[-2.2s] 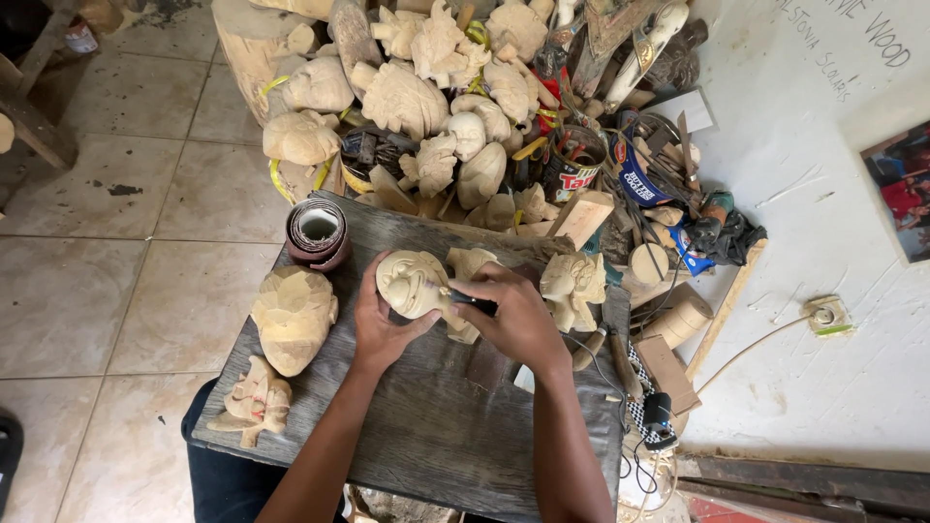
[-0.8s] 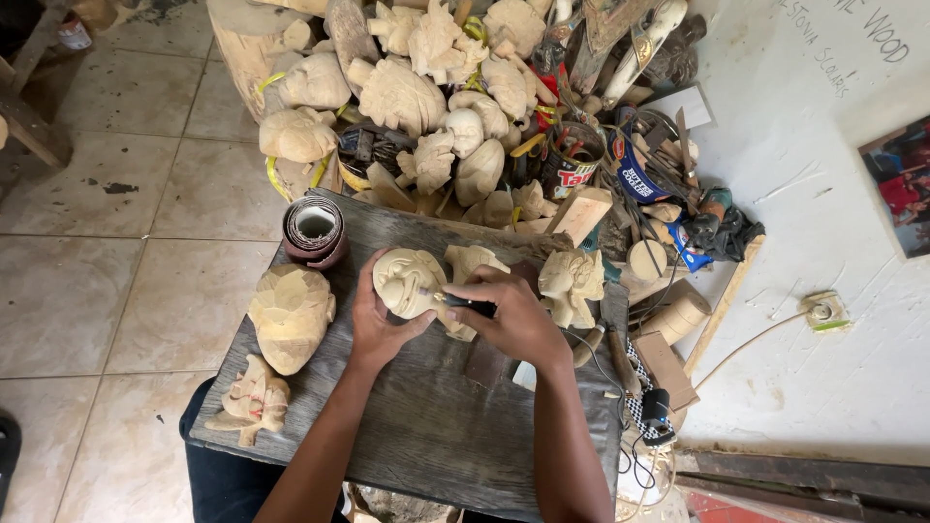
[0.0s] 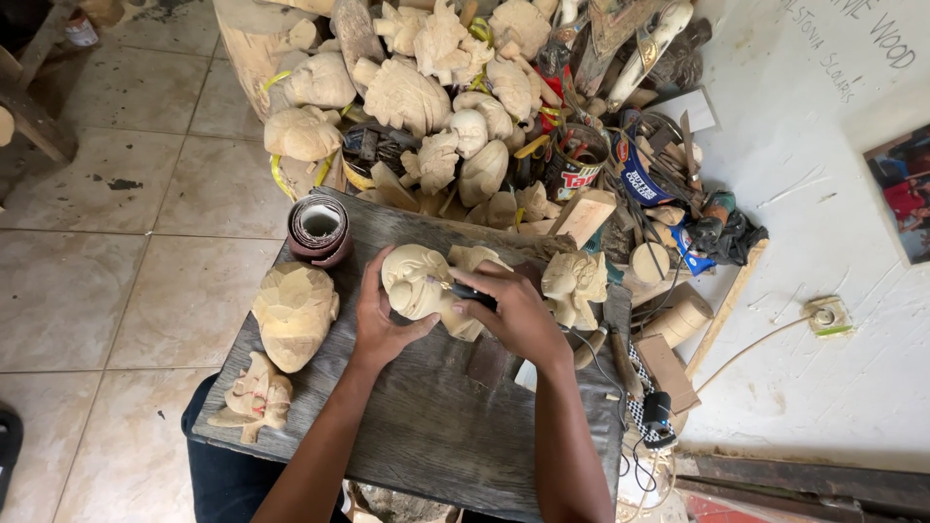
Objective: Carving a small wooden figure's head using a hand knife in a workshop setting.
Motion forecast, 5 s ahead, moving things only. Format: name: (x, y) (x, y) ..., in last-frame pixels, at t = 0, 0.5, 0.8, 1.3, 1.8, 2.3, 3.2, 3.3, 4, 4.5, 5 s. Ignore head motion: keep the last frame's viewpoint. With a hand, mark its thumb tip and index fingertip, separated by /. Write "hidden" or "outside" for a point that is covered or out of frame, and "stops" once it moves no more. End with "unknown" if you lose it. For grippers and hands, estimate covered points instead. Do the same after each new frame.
right hand: (458, 307)/(449, 266) (454, 302)/(449, 284) (456, 302)/(454, 290) (459, 301)/(456, 290) (458, 316)/(450, 299) (464, 311)/(451, 290) (457, 327)/(441, 305) (461, 315)/(451, 294) (461, 317)/(450, 298) (458, 323)/(449, 303) (452, 309)/(443, 287)

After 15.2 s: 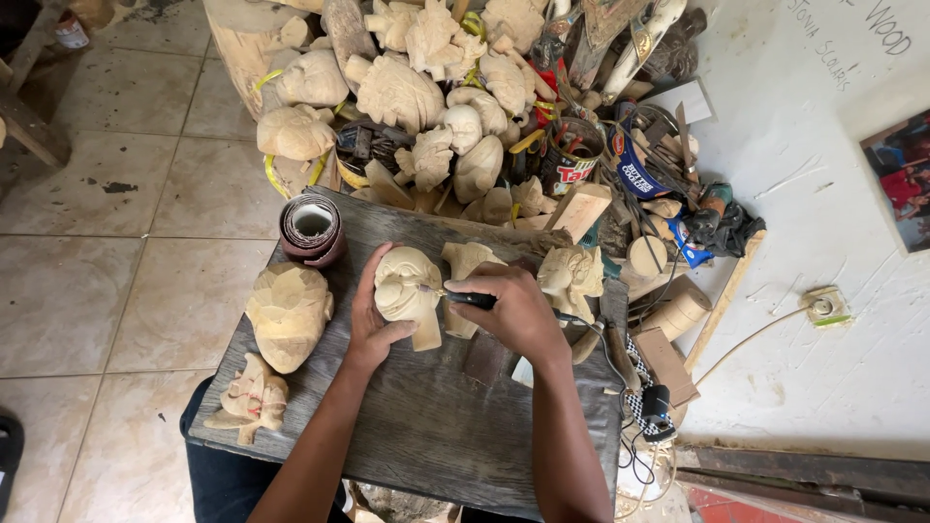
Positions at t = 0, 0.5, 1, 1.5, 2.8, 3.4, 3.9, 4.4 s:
left hand: (422, 328)/(391, 244) (419, 329)/(392, 242) (421, 328)/(390, 243) (428, 313)/(375, 246) (429, 310)/(370, 246) (428, 312)/(371, 247) (429, 312)/(372, 245) (417, 320)/(373, 242)

